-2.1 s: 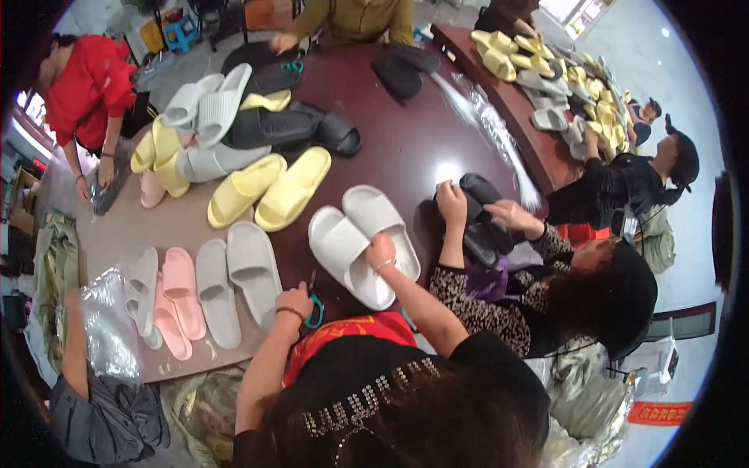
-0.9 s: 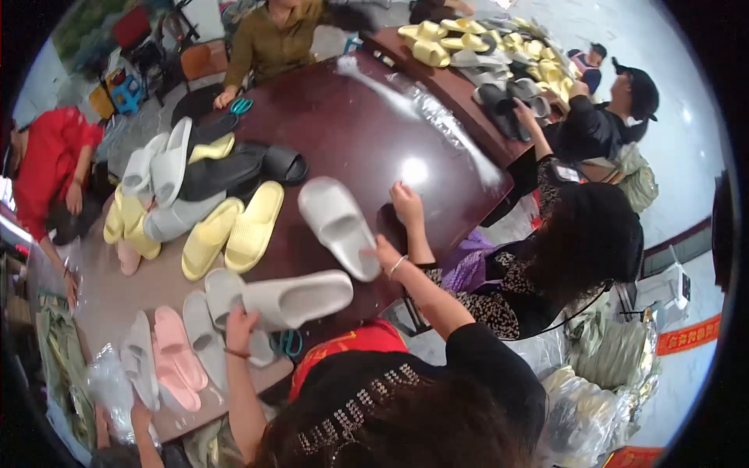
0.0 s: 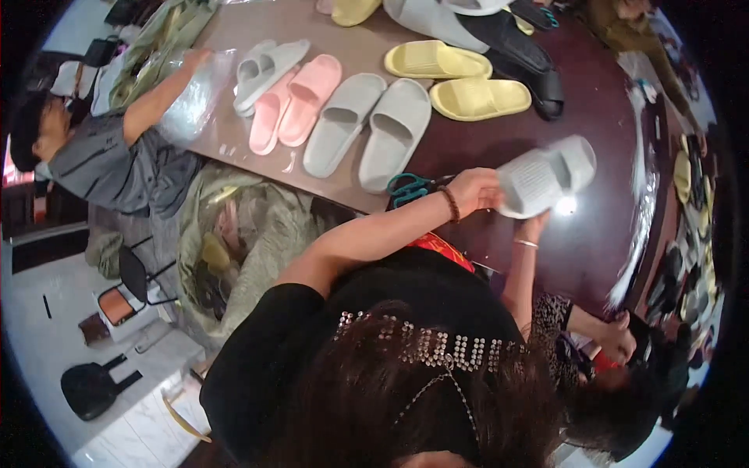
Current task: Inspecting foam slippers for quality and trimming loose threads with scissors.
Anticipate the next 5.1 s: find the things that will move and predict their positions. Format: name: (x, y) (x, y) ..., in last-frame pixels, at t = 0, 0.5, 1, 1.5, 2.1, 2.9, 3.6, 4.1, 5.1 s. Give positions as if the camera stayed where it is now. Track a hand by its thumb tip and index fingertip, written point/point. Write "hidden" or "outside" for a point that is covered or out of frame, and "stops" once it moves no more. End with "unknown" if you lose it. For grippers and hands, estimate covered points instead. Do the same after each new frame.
teal-handled scissors: (413, 187) (413, 187) (413, 187) (409, 189) (404, 192) (461, 217) (386, 163) (385, 184) (386, 176)
off-white foam slipper: (532, 184) (590, 218) stops
off-white foam slipper: (570, 164) (607, 209) stops
light gray ribbed slipper: (343, 123) (341, 123) (364, 104) (453, 165) (452, 174) stops
light gray ribbed slipper: (394, 132) (391, 133) (425, 117) (515, 200) stops
left hand: (488, 177)/(493, 176) (364, 130)/(351, 128) (404, 106)/(393, 109) (440, 181)/(442, 169) (396, 201)/(402, 176) (465, 224)/(463, 224) (386, 173)/(378, 157) (383, 182)/(379, 164) (368, 183)/(376, 177)
right hand: (533, 197)/(544, 190) (586, 236)/(583, 231) (551, 223)/(561, 217) (512, 211)/(522, 205) (510, 201)/(527, 189) (509, 204)/(516, 201) (510, 189)/(513, 185) (515, 151)/(520, 144) (370, 218)/(364, 211)

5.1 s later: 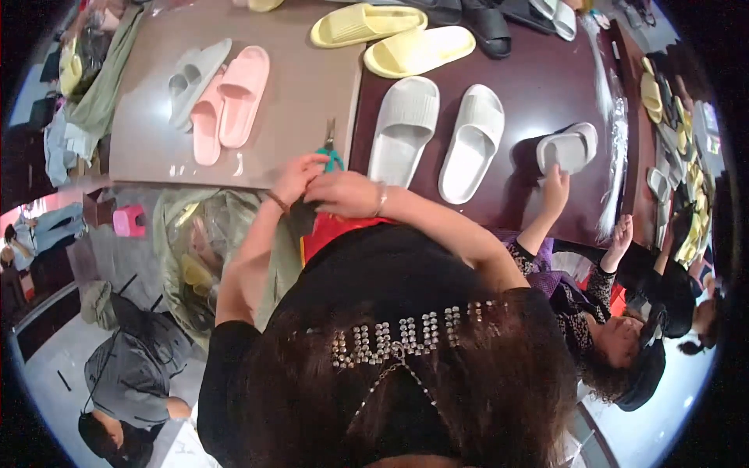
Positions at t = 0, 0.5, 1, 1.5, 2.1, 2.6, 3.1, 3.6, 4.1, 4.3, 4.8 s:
light gray ribbed slipper: (404, 131) (404, 131) (399, 137) (370, 113) (402, 142) (482, 134) (514, 144) stops
light gray ribbed slipper: (472, 143) (469, 142) (466, 146) (467, 149) (464, 145) (514, 138) (539, 117) stops
yellow foam slipper: (366, 25) (366, 25) (366, 25) (366, 25) (366, 25) (366, 25) (372, 52) (369, 78) (450, 127) (454, 128) (448, 134)
yellow foam slipper: (419, 50) (419, 50) (419, 50) (419, 50) (419, 50) (419, 50) (429, 84) (383, 150) (383, 130) (399, 127) (396, 132)
left hand: (317, 166)/(325, 157) (313, 212)/(313, 211) (431, 134)/(439, 94) (379, 101)/(394, 73) (384, 119)/(375, 107) (345, 97)/(344, 87) (346, 82)/(341, 70) (348, 91)/(345, 95) (346, 72)/(345, 58) (321, 154)/(317, 135) (330, 172)/(322, 151)
right hand: (325, 202)/(318, 196) (482, 141)/(485, 129) (478, 133)/(492, 103) (479, 153)/(510, 142) (442, 148)/(472, 128) (522, 137)/(537, 114) (483, 90)/(482, 74) (388, 145)/(411, 119) (410, 128)/(425, 114) (422, 118)/(431, 110) (447, 129)/(440, 141)

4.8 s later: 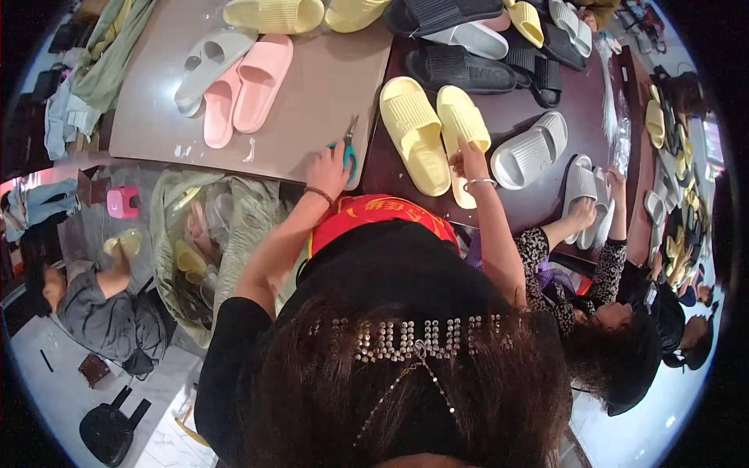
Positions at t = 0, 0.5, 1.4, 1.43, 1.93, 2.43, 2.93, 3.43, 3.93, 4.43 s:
teal-handled scissors: (348, 150) (365, 113) (383, 84) (384, 85) (395, 134) (418, 124) (323, 115) (312, 139) stops
yellow foam slipper: (465, 140) (470, 121) (447, 128) (447, 131) (451, 148) (460, 143) (478, 146) (478, 127) (457, 143) (435, 143)
yellow foam slipper: (414, 133) (414, 133) (376, 127) (375, 129) (390, 128) (390, 128) (390, 128) (390, 128) (390, 128) (385, 139)
left hand: (344, 167)/(339, 144) (377, 128)/(363, 108) (383, 98)/(380, 76) (385, 99)/(382, 77) (403, 130)/(404, 133) (429, 119)/(426, 122) (329, 111)/(321, 110) (434, 162)/(445, 135) (303, 212)/(302, 209) (414, 110)/(412, 96)
right hand: (463, 136)/(455, 147) (460, 124)/(457, 139) (435, 122)/(429, 142) (433, 123)/(426, 143) (437, 136)/(433, 144) (442, 145)/(437, 151) (464, 153)/(460, 158) (476, 133)/(473, 135) (466, 136)/(462, 139) (465, 132)/(467, 124)

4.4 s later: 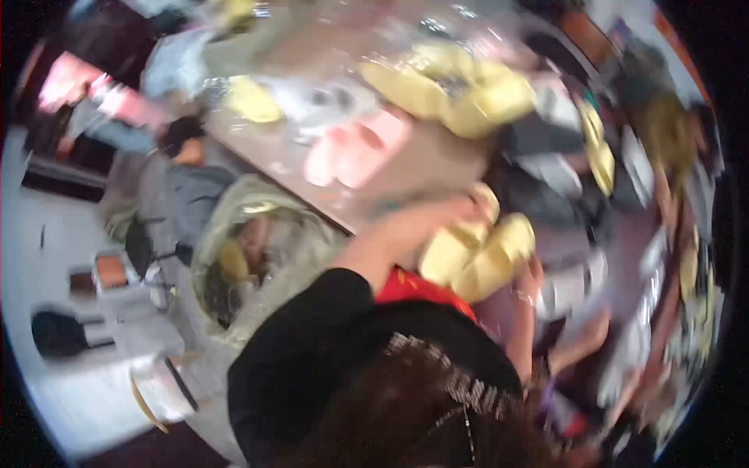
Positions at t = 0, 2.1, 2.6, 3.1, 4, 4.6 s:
teal-handled scissors: (392, 205) (392, 205) (392, 205) (404, 212) (400, 216) (466, 231)
yellow foam slipper: (495, 257) (577, 284) (589, 293) stops
yellow foam slipper: (456, 240) (541, 265) (566, 283) stops
black foam slipper: (541, 199) (541, 199) (541, 199) (483, 235) (469, 255) (469, 255)
black foam slipper: (541, 135) (541, 135) (541, 135) (537, 163) (509, 207) (509, 207)
left hand: (488, 223)/(489, 209) (420, 203)/(425, 198) (378, 186)/(380, 183) (393, 231)/(400, 213) (399, 226)/(402, 213) (463, 238)/(464, 236)
right hand: (522, 255)/(525, 247) (599, 289)/(606, 286) (569, 232)/(577, 221) (479, 228)/(477, 229) (487, 234)/(491, 233) (495, 237)/(495, 230)

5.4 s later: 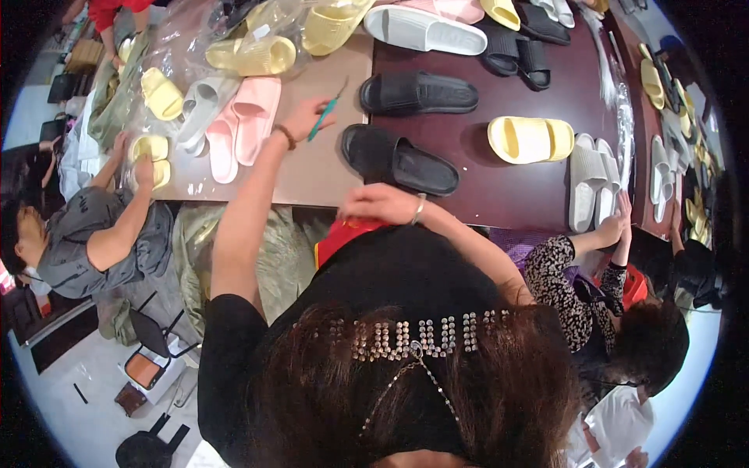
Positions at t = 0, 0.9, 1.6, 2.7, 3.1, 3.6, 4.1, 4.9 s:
teal-handled scissors: (325, 112) (293, 157) stops
black foam slipper: (399, 159) (399, 159) (359, 175) (348, 182) (375, 164) (459, 102) (540, 126) (520, 118)
black foam slipper: (419, 94) (419, 94) (409, 102) (398, 137) (405, 126) (516, 84) (568, 121) (551, 109)
pink foam slipper: (222, 144) (222, 144) (222, 144) (222, 144) (222, 144) (222, 144) (222, 144) (250, 134)
left hand: (339, 120)/(338, 108) (362, 141)/(371, 121) (323, 181)/(309, 152) (313, 198)/(297, 181) (357, 179)/(340, 162) (381, 151)/(376, 127) (320, 184)/(318, 173) (280, 104)/(270, 114)
right hand: (349, 210)/(349, 218) (381, 124)/(376, 120) (427, 92)/(424, 61) (417, 133)/(421, 123) (420, 131)/(441, 115) (499, 103)/(497, 100) (538, 119)/(544, 120) (441, 159)/(443, 148)

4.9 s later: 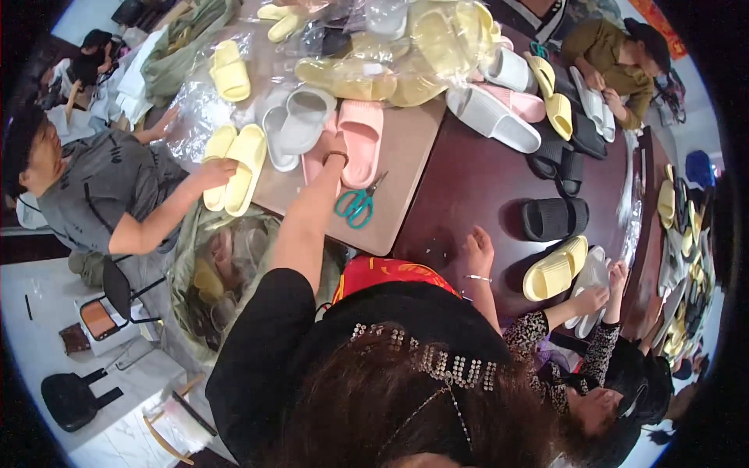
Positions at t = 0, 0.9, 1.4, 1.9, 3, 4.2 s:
teal-handled scissors: (358, 202) (358, 202) (358, 202) (358, 202) (404, 229) (414, 228)
pink foam slipper: (318, 152) (451, 195) (461, 205) (464, 221) stops
pink foam slipper: (359, 142) (485, 233) (486, 231) (486, 214) (488, 225) (488, 225)
left hand: (345, 132)/(331, 136) (456, 199)/(453, 194) (433, 200)/(439, 180) (396, 212)/(400, 195) (389, 238)/(397, 217) (412, 236)/(410, 217)
right hand: (470, 235)/(474, 225) (481, 231)/(496, 217) (461, 226)/(479, 217) (452, 206)/(470, 201) (482, 227)/(485, 214) (473, 155)/(477, 147)

